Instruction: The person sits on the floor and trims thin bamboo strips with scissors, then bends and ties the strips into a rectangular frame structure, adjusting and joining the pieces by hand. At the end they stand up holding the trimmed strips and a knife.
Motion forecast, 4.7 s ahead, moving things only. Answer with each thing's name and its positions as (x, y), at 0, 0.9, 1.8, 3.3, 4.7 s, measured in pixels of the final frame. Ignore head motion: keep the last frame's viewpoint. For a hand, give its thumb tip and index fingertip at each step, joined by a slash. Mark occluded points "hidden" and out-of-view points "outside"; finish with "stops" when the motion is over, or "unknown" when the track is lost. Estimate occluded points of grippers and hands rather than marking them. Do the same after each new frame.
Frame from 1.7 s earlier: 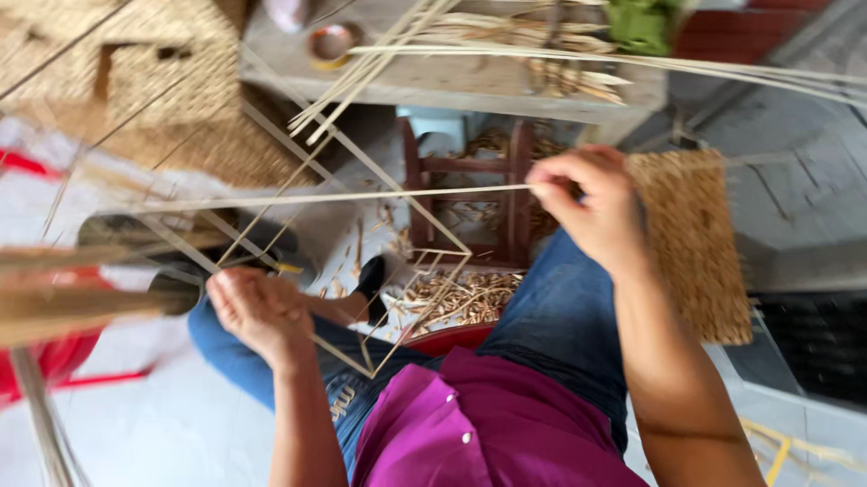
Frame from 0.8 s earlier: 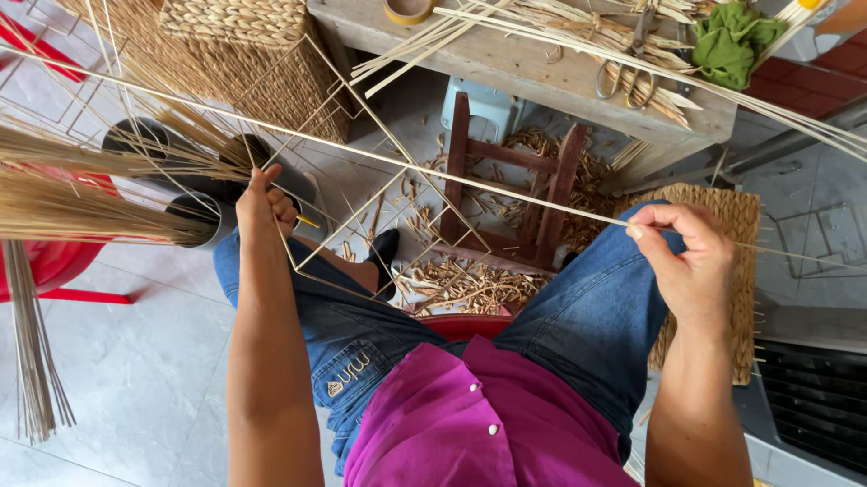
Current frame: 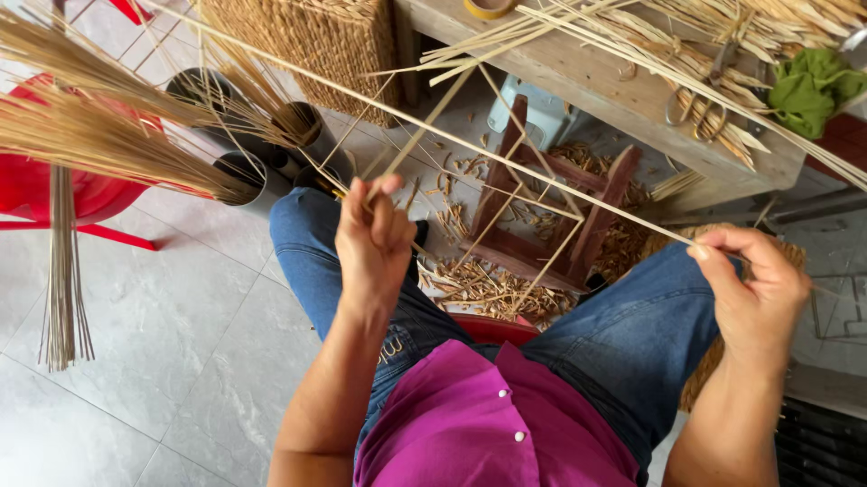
rectangular wire basket frame: (454, 176) (378, 119) (400, 101) stops
single bamboo strip: (474, 149) (486, 168) (631, 250) (649, 189) (520, 182)
metal scissors: (704, 92) (704, 92) (704, 92) (717, 83) (651, 156)
left hand: (351, 187)/(390, 188) (273, 110)/(304, 112) (649, 251)/(635, 249) (580, 210)/(567, 217) (484, 212)/(479, 219)
right hand: (699, 245)/(703, 246) (674, 225)/(680, 226) (653, 254)/(666, 252) (674, 105)/(693, 96) (641, 149)/(639, 147)

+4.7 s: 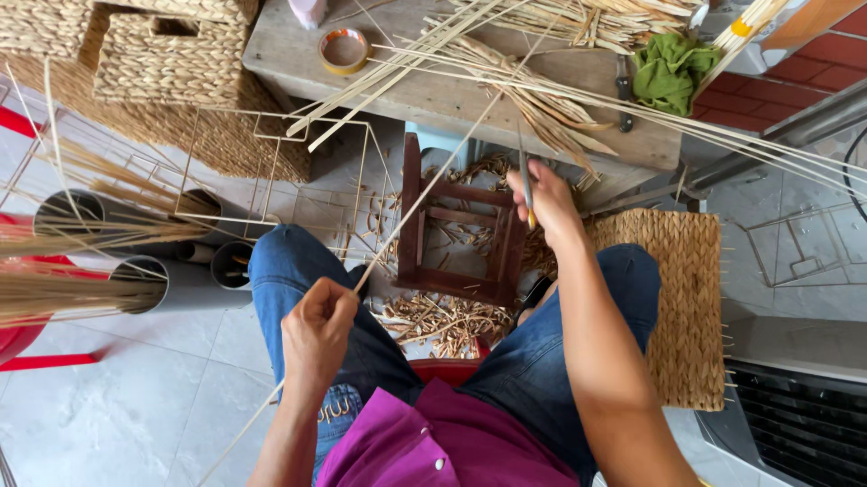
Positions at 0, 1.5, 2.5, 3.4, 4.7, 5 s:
single bamboo strip: (379, 254) (379, 292) (428, 218) (409, 255) (336, 318) (378, 283)
metal scissors: (526, 183) (431, 297) (457, 248) (464, 263) (510, 225) (515, 235)
left hand: (347, 295)/(346, 302) (390, 277)/(389, 283) (425, 221)/(428, 232) (410, 249)/(422, 247) (347, 292)/(368, 283) (400, 252)/(417, 243)
right hand: (512, 179)/(517, 173) (420, 329)/(424, 285) (448, 268)/(449, 242) (454, 288)/(461, 263) (503, 253)/(524, 221) (424, 298)/(414, 276)

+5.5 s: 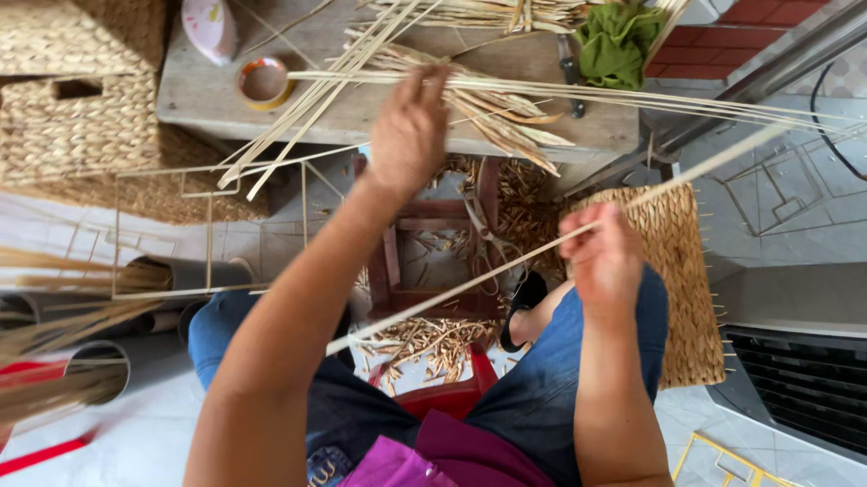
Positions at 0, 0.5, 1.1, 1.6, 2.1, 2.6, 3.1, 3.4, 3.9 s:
single bamboo strip: (555, 243) (496, 237) (455, 259) (417, 370) (396, 484) hidden hidden hidden hidden
bunch of long bamboo strips: (569, 92) (551, 91) (486, 176) (414, 357) (409, 449) outside (487, 290) (500, 249) (471, 231)
left hand: (447, 109)/(443, 70) (406, 82)/(404, 76) (319, 212)/(319, 209) outside outside outside (357, 403)/(379, 386) (399, 330)/(406, 322) (406, 312)/(410, 299)
right hand: (614, 208)/(589, 222) (633, 187)/(608, 198) (607, 215)/(582, 195) (493, 338)/(473, 311) outside outside (479, 360)/(489, 349) (359, 364)/(369, 367) (362, 346)/(363, 343)

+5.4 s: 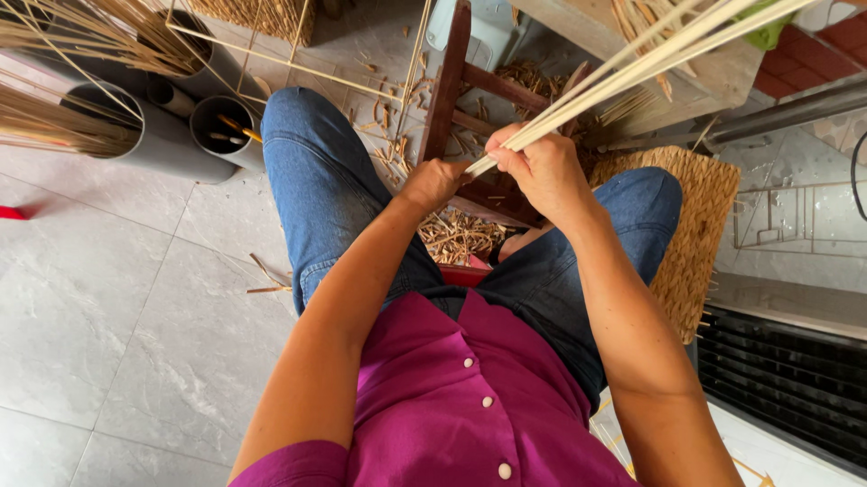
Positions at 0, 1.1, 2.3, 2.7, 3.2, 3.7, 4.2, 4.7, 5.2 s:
metal scissors: (556, 154) (556, 154) (556, 154) (556, 154) (556, 154) (556, 154) (556, 154) (556, 154) (559, 136)
bunch of long bamboo strips: (603, 87) (560, 142) (671, 83) (767, 21) (683, 111) (634, 174) (533, 169) (472, 162) (466, 161)
left hand: (470, 177)/(468, 173) (503, 223)/(499, 227) (727, 97)/(718, 123) outside/(866, 56) (654, 145)/(627, 179) (532, 230)/(521, 253) (466, 217)/(467, 233) (440, 197)/(446, 214) (447, 187)/(459, 194)
right hand: (493, 156)/(492, 148) (664, 38)/(658, 50) (351, 269)/(345, 273) (346, 292)/(333, 283) (447, 222)/(439, 215) (579, 197)/(574, 180) (497, 190)/(486, 182) (574, 147)/(573, 139) (548, 165)/(576, 131)

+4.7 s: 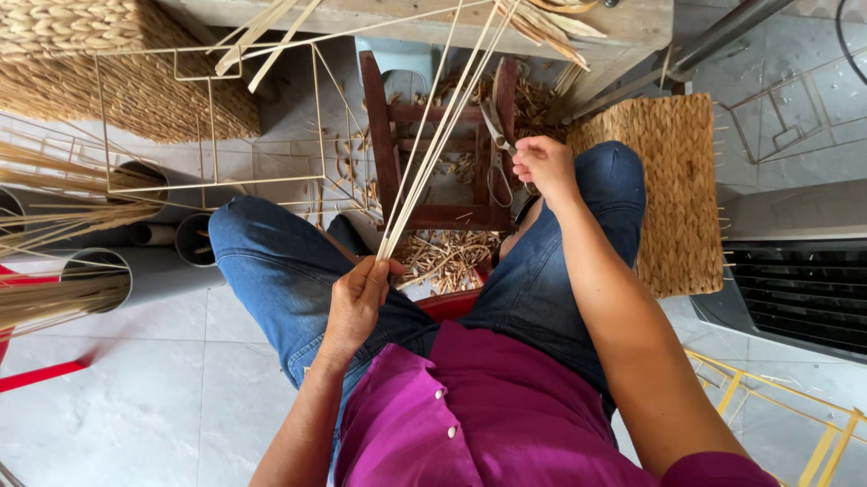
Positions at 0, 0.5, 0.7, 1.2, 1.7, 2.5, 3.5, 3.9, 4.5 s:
metal scissors: (501, 152) (502, 140) (504, 141) (508, 243) (461, 271) stops
bunch of long bamboo strips: (404, 216) (393, 221) (397, 223) (402, 231) (411, 245) (414, 247) stops
left hand: (383, 261)/(398, 271) (381, 254)/(399, 252) (387, 252)/(402, 247) (392, 252)/(405, 257) (406, 260)/(412, 270) (409, 262)/(416, 265) (410, 260)/(415, 258) stops
right hand: (516, 149)/(513, 142) (503, 170)/(518, 128) (503, 174)/(519, 133) (515, 241)/(495, 235) (461, 299)/(451, 258) (456, 292)/(442, 258) stops

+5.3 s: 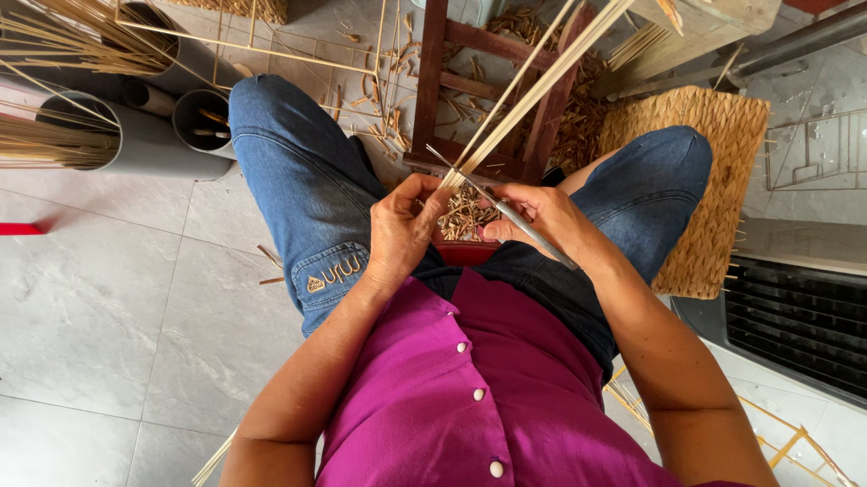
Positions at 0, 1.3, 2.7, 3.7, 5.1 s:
bunch of long bamboo strips: (455, 176) (454, 182) (458, 183) (464, 183) (466, 190)
left hand: (448, 191)/(448, 190) (452, 193)/(447, 202) (455, 196)/(447, 207) (458, 197)/(454, 207) (461, 201)/(459, 207)
right hand: (487, 235)/(481, 203) (479, 235)/(486, 207) (480, 237)/(490, 209) (484, 235)/(493, 213) (493, 244)/(500, 207)

